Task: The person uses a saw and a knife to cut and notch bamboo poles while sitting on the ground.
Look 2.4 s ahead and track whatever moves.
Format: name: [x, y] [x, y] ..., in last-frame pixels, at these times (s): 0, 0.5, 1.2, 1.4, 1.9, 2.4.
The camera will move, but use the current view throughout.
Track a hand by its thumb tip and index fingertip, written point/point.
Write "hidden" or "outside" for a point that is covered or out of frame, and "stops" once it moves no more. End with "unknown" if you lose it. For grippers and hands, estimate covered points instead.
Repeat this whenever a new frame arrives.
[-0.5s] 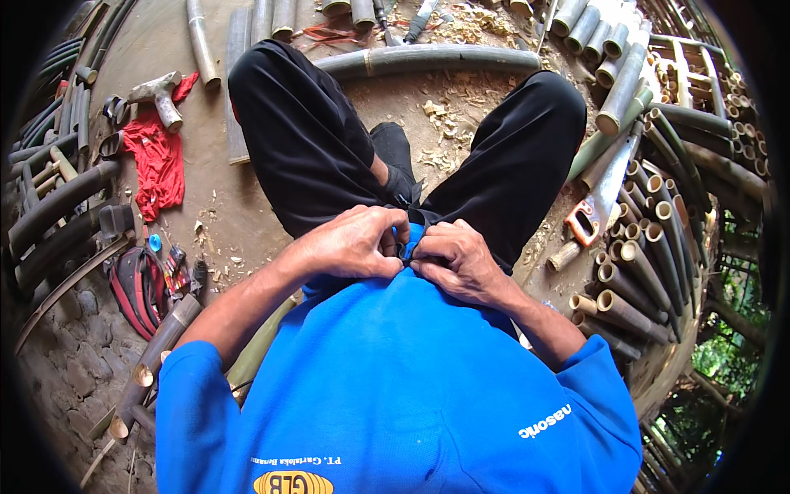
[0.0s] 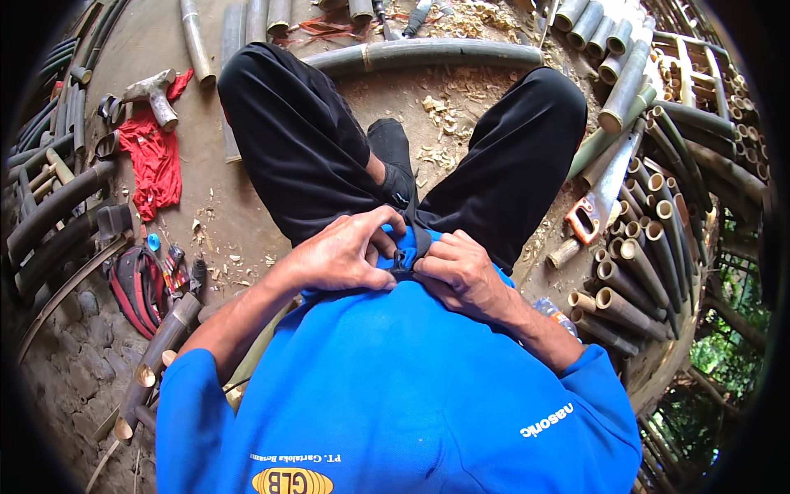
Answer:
left hand: [388, 278]/[401, 232] [388, 280]/[405, 248] [376, 269]/[402, 245] [374, 266]/[402, 245] [378, 268]/[404, 248] [382, 249]/[400, 243]
right hand: [422, 284]/[424, 279] [406, 283]/[413, 281] [406, 262]/[413, 259] [405, 265]/[411, 261] stops

